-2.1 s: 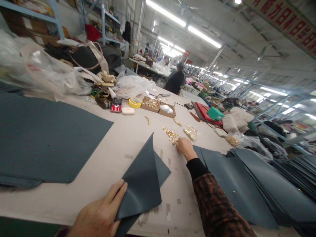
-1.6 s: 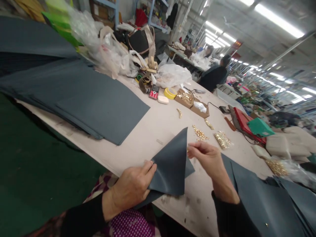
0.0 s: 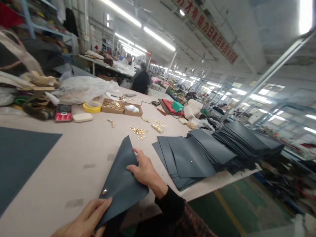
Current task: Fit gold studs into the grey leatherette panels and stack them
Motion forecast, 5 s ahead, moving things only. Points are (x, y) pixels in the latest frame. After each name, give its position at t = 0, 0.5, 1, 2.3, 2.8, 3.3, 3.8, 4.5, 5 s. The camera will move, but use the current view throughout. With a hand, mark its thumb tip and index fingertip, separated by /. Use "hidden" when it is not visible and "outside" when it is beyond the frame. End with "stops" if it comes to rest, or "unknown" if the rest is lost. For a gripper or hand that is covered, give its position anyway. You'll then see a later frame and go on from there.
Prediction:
grey leatherette panel: (122, 181) (186, 165) (184, 160) (179, 160) (174, 163) (179, 167) (180, 159) stops
grey leatherette panel: (22, 160) (22, 160) (22, 160) (22, 160) (22, 160) (22, 160) (22, 160) (22, 160) (29, 198)
handful of gold studs: hidden (150, 169) (159, 160) (164, 158) (162, 158) (162, 159) (153, 175) outside outside
gold stud cap: (105, 192) (198, 171) (190, 164) (184, 160) (187, 163) (190, 166) stops
right hand: (128, 168)/(133, 149) (205, 153)/(201, 146) (206, 151)/(203, 148) (183, 141)/(181, 140) (167, 135)/(168, 138) (173, 137)/(171, 136) (159, 173)/(152, 174) outside outside

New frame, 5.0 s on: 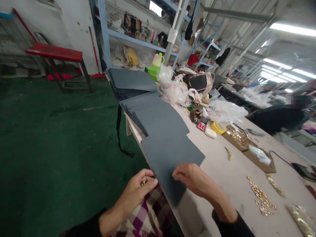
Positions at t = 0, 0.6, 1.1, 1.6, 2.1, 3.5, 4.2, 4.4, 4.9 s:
grey leatherette panel: (170, 157) (180, 185) (208, 200) (240, 219) (244, 218) (226, 209) (238, 215) (241, 220) outside
gold stud cap: hidden hidden hidden hidden (273, 210) (211, 202) (216, 205) (225, 213) outside
left hand: (158, 180)/(157, 176) (171, 190)/(170, 191) (188, 199)/(193, 193) (189, 213)/(202, 201) (190, 212)/(204, 204) (197, 222)/(203, 216) (195, 216)/(204, 214) (194, 212)/(206, 212) outside/(235, 230)
right hand: (175, 173)/(173, 178) (179, 187)/(179, 188) (190, 185)/(193, 186) (271, 218)/(263, 210) (273, 213)/(268, 215) (209, 204)/(204, 206) (205, 202)/(207, 202) (227, 211)/(236, 203) outside

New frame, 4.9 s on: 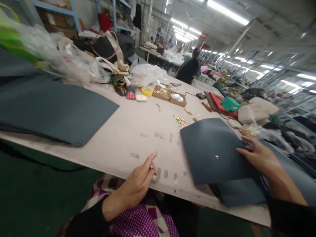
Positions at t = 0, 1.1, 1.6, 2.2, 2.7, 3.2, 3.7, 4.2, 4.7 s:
grey leatherette panel: (215, 151) (208, 156) stops
grey leatherette panel: (67, 113) (67, 113) (67, 113) (67, 113) (67, 113) (67, 113) (76, 116) (107, 158) (113, 155)
handful of gold studs: hidden (133, 154) (132, 153) (137, 159) (134, 161) (112, 157) (48, 164) (63, 187) hidden
gold stud cap: (217, 157) (232, 167) stops
left hand: (153, 169)/(157, 154) (136, 152)/(140, 142) (135, 150)/(137, 143) (138, 161)/(143, 158) (137, 161)/(141, 161) (116, 158)/(120, 156) (57, 157)/(65, 157) (79, 169)/(88, 167) (93, 165)/(103, 159)
right hand: (237, 151)/(241, 140) (137, 162)/(136, 162) (137, 161)/(135, 159) (143, 161)/(139, 157) (142, 159)/(138, 155) (118, 152)/(115, 153) (77, 128)/(77, 131) (116, 161)/(116, 166) (104, 156)/(109, 157)

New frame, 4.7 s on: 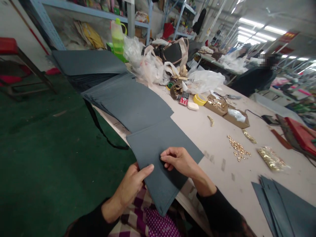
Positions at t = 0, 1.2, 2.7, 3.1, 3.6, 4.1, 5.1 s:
grey leatherette panel: (163, 158) (201, 169) (206, 170) (205, 172) (201, 170) (202, 170) (202, 167)
gold stud cap: hidden (242, 157) (220, 157) (218, 160) (197, 165) (197, 168) (187, 165)
left hand: (155, 165)/(158, 160) (172, 176)/(186, 165) (177, 182)/(190, 169) (179, 181)/(190, 171) (178, 182)/(189, 174) (178, 182)/(189, 176) (183, 182)/(187, 179)
right hand: (161, 159)/(162, 159) (245, 161)/(242, 163) (223, 160)/(219, 159) (223, 162)/(223, 164) (200, 168)/(197, 169) (198, 168)/(196, 170) (190, 167)/(186, 167)

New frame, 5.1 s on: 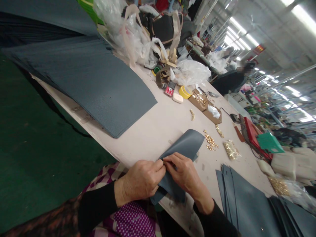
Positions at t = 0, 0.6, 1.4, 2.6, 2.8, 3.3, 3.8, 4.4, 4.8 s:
grey leatherette panel: (179, 163) (178, 167) (165, 155) (256, 214) stops
grey leatherette panel: (109, 92) (109, 92) (109, 92) (109, 92) (109, 92) (123, 98) (140, 153) (143, 151) (164, 158)
handful of gold studs: hidden hidden hidden (160, 173) (145, 166) (68, 154) hidden hidden hidden
gold stud cap: (164, 161) (163, 162) (158, 153) hidden hidden hidden hidden hidden (264, 227)
left hand: (158, 178)/(162, 175) (156, 178)/(163, 173) (156, 174)/(170, 172) (158, 175)/(163, 147) (143, 169)/(154, 147) (89, 141)/(91, 133) (125, 163)/(124, 166) (126, 156)/(129, 158) (145, 175)/(161, 158)
right hand: (167, 162)/(163, 163) (166, 160)/(167, 162) (185, 165)/(196, 153) (165, 176)/(161, 172) (149, 168)/(146, 171) (123, 112)/(120, 114) (143, 153)/(141, 153) (137, 149)/(142, 149) unknown

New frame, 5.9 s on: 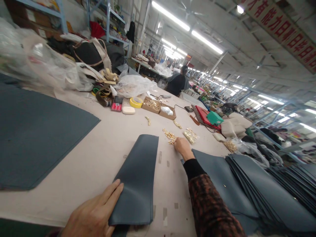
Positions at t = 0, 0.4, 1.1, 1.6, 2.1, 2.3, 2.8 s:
grey leatherette panel: (137, 181) (135, 180) (127, 180) (126, 181) (137, 182) (148, 182) (215, 173)
gold stud cap: hidden (164, 148) (117, 187) (118, 186) (121, 186) (133, 189) (218, 182)
left hand: (105, 211)/(122, 186) (102, 220)/(123, 187) (112, 215)/(121, 199) (110, 214)/(120, 200) (113, 210)/(126, 197) (131, 217)/(144, 202) (133, 217)/(139, 185)
right hand: (177, 143)/(176, 143) (163, 149)/(163, 151) (121, 185)/(117, 191) (120, 186)/(120, 187) (146, 176)/(154, 156) (160, 180)/(165, 162) (241, 172)/(240, 166)

